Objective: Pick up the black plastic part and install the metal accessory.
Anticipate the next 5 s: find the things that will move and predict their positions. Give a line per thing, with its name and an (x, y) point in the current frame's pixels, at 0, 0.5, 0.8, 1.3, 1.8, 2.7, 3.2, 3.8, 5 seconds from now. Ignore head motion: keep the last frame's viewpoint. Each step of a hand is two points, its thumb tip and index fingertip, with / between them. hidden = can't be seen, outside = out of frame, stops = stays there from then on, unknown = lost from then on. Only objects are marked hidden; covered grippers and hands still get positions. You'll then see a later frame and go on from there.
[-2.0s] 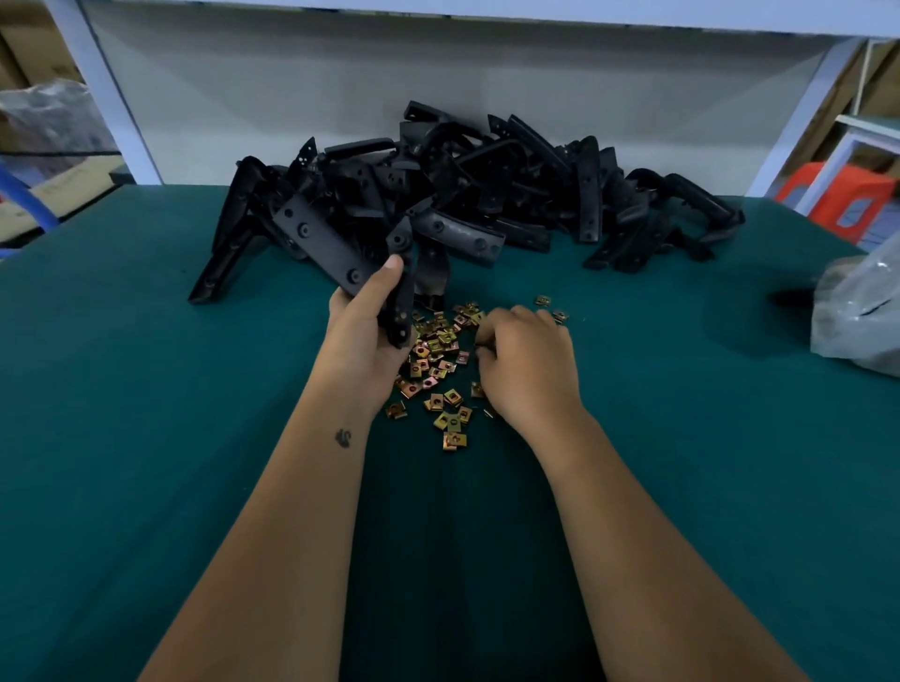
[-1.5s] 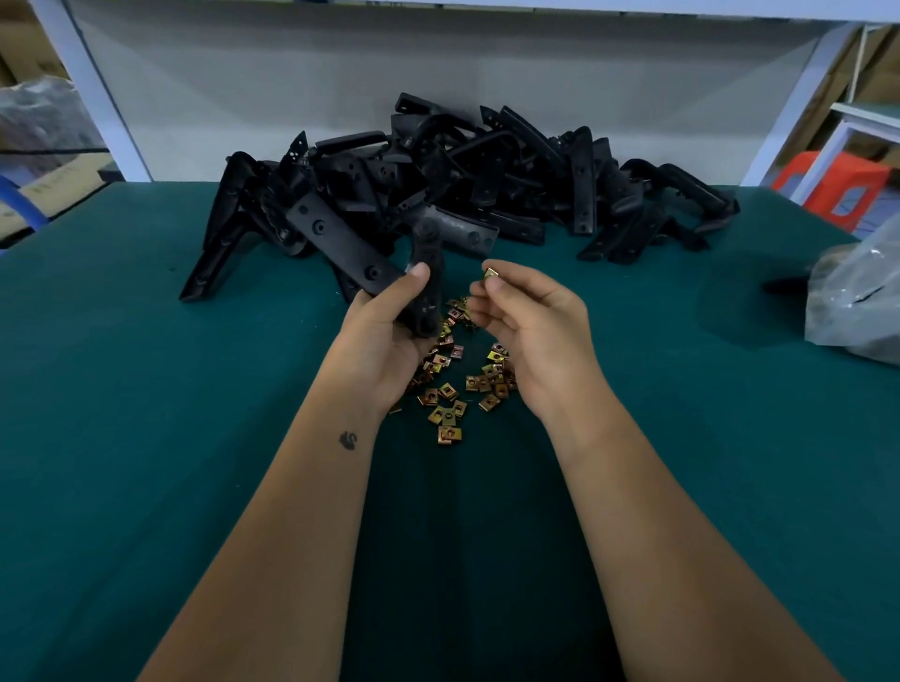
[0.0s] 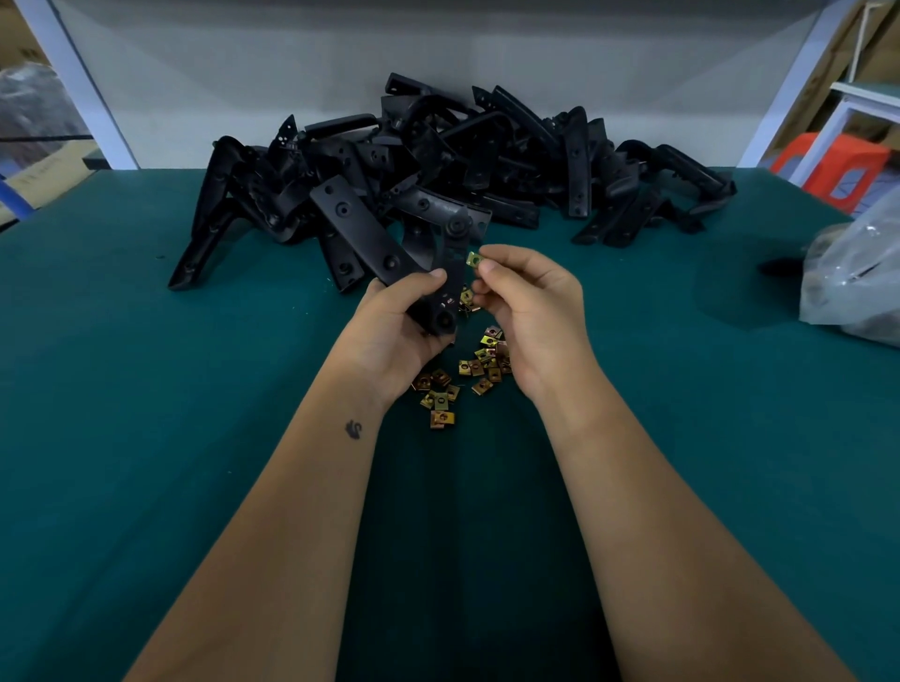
black angled plastic bracket: (394, 263) (396, 264) (399, 262) (407, 263) (407, 261) (324, 258) (350, 257) (371, 261) (372, 260)
brass clip nut: (474, 259) (474, 262) (475, 259) (472, 269) (474, 268) (376, 225) (408, 228) (422, 224) (426, 225)
brass clip nut: hidden hidden hidden hidden hidden hidden (445, 297) (469, 254) (447, 269)
left hand: (446, 272)/(432, 258) (449, 277)/(437, 259) (454, 275)/(439, 259) (461, 295)/(440, 269) (461, 290)/(443, 264) (376, 250)/(363, 253) (401, 259)/(391, 256) (424, 273)/(427, 249) (425, 275)/(426, 250)
right hand: (478, 271)/(477, 256) (480, 272)/(478, 257) (480, 268)/(484, 251) (477, 277)/(488, 262) (479, 276)/(490, 252) (451, 334)/(445, 328) (449, 300)/(442, 287) (473, 271)/(467, 257) (451, 279)/(452, 262)

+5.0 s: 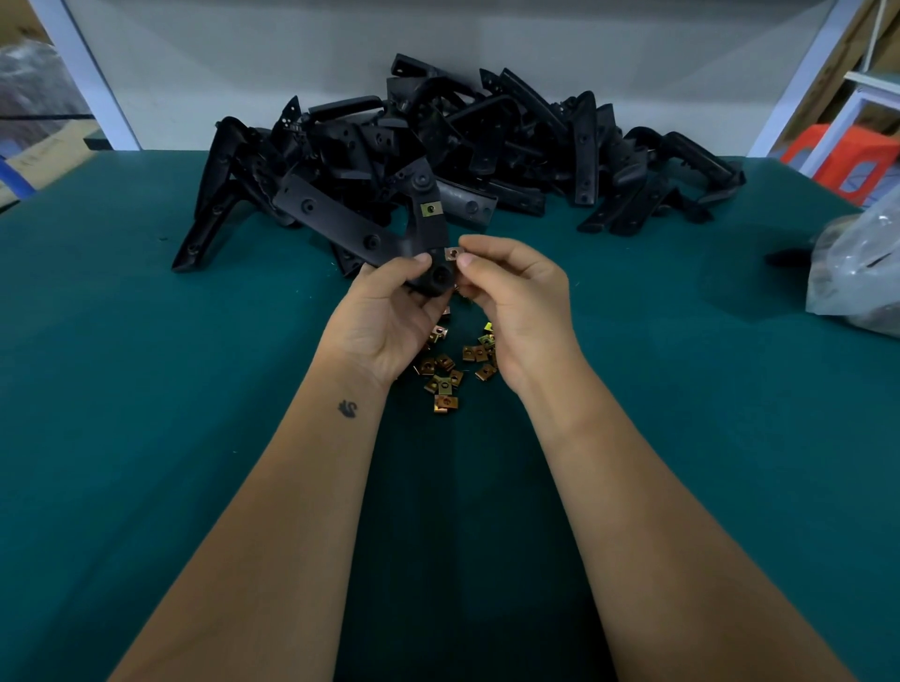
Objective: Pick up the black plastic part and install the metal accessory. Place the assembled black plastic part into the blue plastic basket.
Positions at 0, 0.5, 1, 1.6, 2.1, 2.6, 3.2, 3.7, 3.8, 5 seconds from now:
black angled plastic bracket: (377, 243) (387, 235) (392, 236) (372, 244) (377, 246) (380, 246) (431, 247) (584, 286) (645, 311) outside
brass clip nut: (432, 208) (448, 208) (457, 213) (431, 199) (433, 200) (438, 200) (480, 186) (668, 205) (740, 222) hidden
brass clip nut: (453, 253) (466, 257) (465, 259) (459, 244) (461, 246) (461, 248) (510, 228) (713, 245) (795, 260) hidden
left hand: (431, 260)/(432, 234) (447, 265)/(430, 224) (451, 266)/(437, 230) (426, 261)/(425, 244) (431, 263)/(430, 242) (434, 266)/(436, 251) (422, 246)/(408, 248) (611, 296)/(604, 285) (679, 317)/(672, 309) outside
right hand: (456, 263)/(458, 246) (469, 259)/(472, 250) (462, 261)/(467, 251) (444, 253)/(450, 255) (440, 257)/(461, 262) (440, 258)/(460, 259) (496, 242)/(510, 216) (642, 264)/(667, 253) (694, 287)/(713, 277) unknown

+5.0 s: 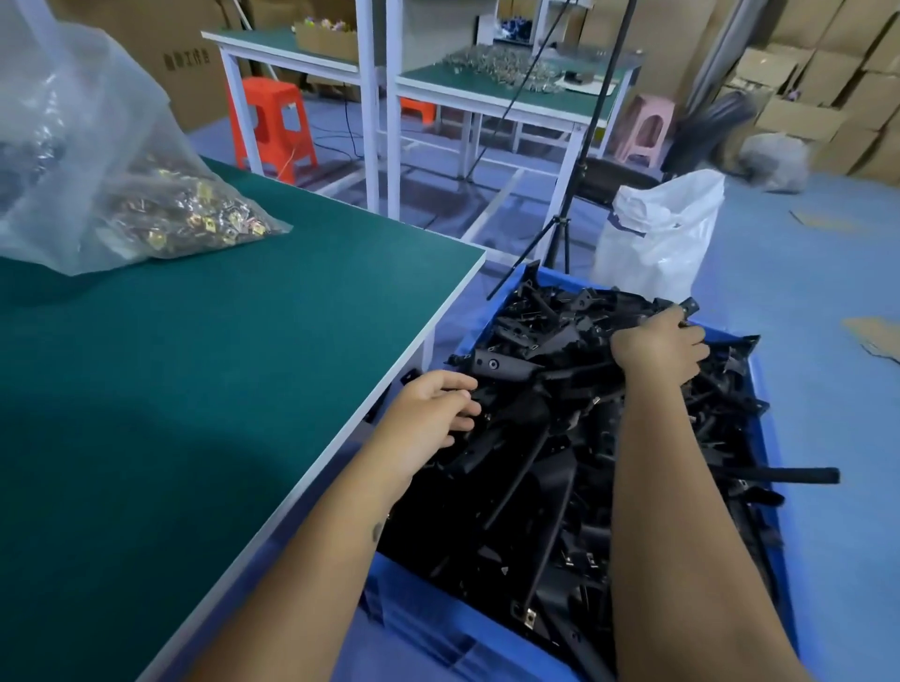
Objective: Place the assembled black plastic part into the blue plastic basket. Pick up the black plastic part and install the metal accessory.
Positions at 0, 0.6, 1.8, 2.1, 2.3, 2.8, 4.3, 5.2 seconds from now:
left hand: (459, 388)/(481, 383) (27, 337)/(41, 333) outside outside outside outside outside outside
right hand: (623, 343)/(678, 317) (38, 247)/(62, 199) outside outside outside outside outside outside

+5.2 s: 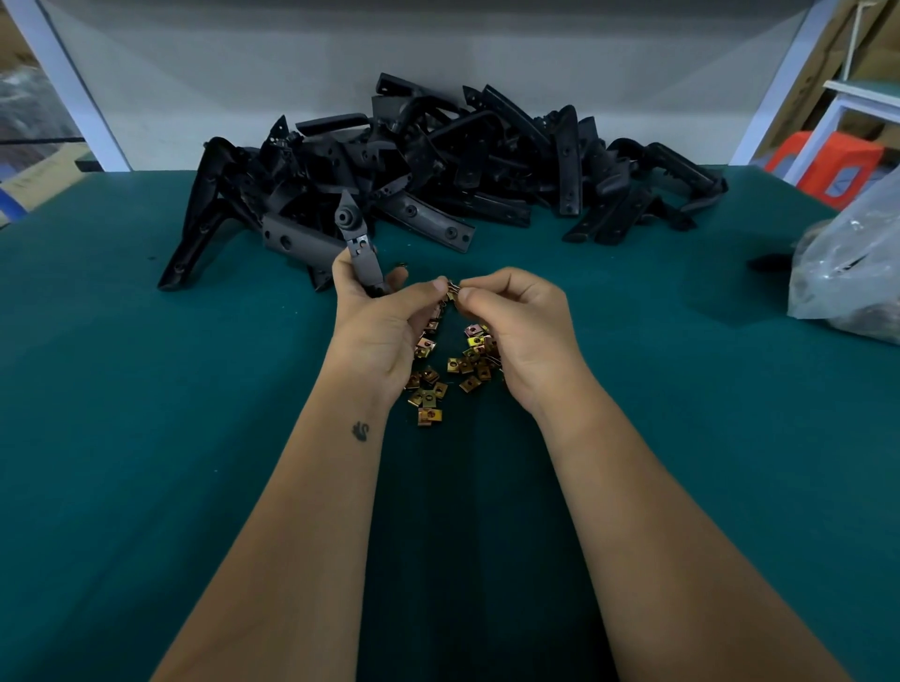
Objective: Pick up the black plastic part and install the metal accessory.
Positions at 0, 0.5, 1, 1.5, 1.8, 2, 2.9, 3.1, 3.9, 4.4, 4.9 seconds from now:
black angled plastic bracket: (330, 253) (331, 237) (324, 240) (284, 263) (262, 275) (268, 267) (389, 254) stops
left hand: (445, 287)/(391, 241) (448, 290)/(395, 237) (440, 295)/(386, 243) (362, 245)/(348, 254) (307, 261)/(324, 267) (319, 249)/(333, 255) (443, 287)/(452, 257) (451, 286)/(461, 256) (452, 296)/(456, 267) (465, 288)/(458, 268) (475, 295)/(470, 270)
right hand: (455, 297)/(460, 290) (455, 293)/(458, 286) (448, 299)/(449, 295) (513, 285)/(502, 269) (438, 336)/(420, 328) (425, 339)/(419, 330) (487, 271)/(488, 250) (483, 274)/(482, 247) (476, 267)/(481, 258) (475, 268)/(477, 262) (475, 269)/(484, 265)

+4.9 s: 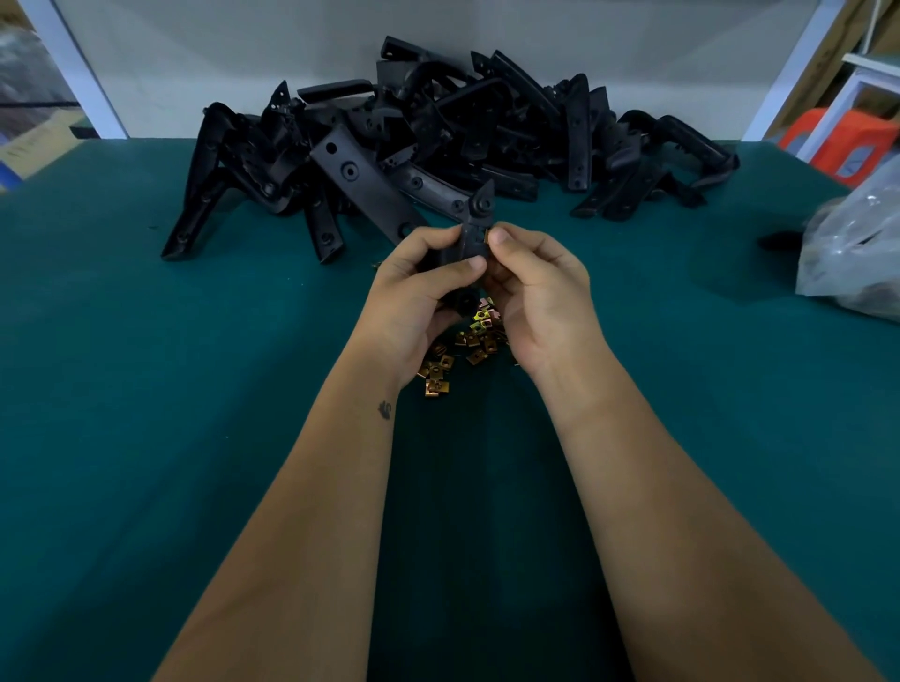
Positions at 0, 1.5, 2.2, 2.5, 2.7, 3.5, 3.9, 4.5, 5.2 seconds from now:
black angled plastic bracket: (404, 226) (407, 228) (286, 237) (317, 235) (348, 236) (376, 233) stops
brass clip nut: (488, 235) (489, 240) (346, 194) (375, 196) (404, 198) (434, 199) (442, 202) (446, 207) (443, 197)
brass clip nut: hidden hidden hidden (434, 277) (464, 251) (460, 247) (471, 247) (464, 254) (476, 238)
left hand: (484, 267)/(479, 241) (484, 272)/(482, 251) (365, 222)/(352, 214) (388, 225)/(377, 216) (412, 232)/(407, 218) (425, 252)/(439, 218) (428, 256)/(441, 217) (431, 259)/(441, 218) (452, 251)/(440, 208)
right hand: (485, 240)/(494, 236) (463, 231)/(465, 274) (413, 321)/(418, 320) (437, 285)/(433, 281) (465, 257)/(467, 249) (469, 252)/(465, 240) (476, 254)/(472, 243) (470, 256)/(468, 245) (445, 266)/(482, 235)

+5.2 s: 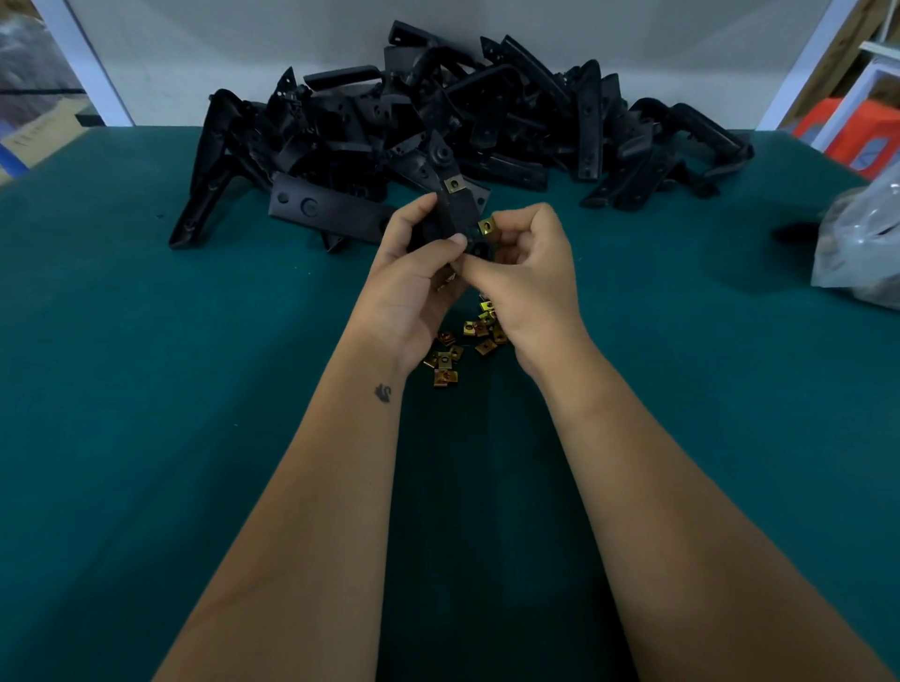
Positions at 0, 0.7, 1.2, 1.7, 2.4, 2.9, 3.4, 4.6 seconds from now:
black angled plastic bracket: (382, 222) (386, 226) (389, 237) (403, 232) (451, 238) (468, 225) outside outside
brass clip nut: (454, 184) (459, 184) (456, 186) (487, 216) (531, 191) (510, 147) hidden hidden
brass clip nut: (487, 226) (482, 230) (483, 231) (515, 231) (560, 232) (548, 169) hidden hidden
left hand: (462, 239)/(450, 195) (470, 243)/(454, 196) (469, 245)/(456, 203) (467, 236)/(481, 236) (398, 214)/(358, 178) (393, 220)/(386, 217) (814, 294)/(799, 291) outside
right hand: (455, 254)/(493, 223) (464, 246)/(487, 229) (472, 247)/(493, 252) (473, 237)/(486, 228) (514, 212)/(534, 191) (524, 216)/(529, 212) outside outside

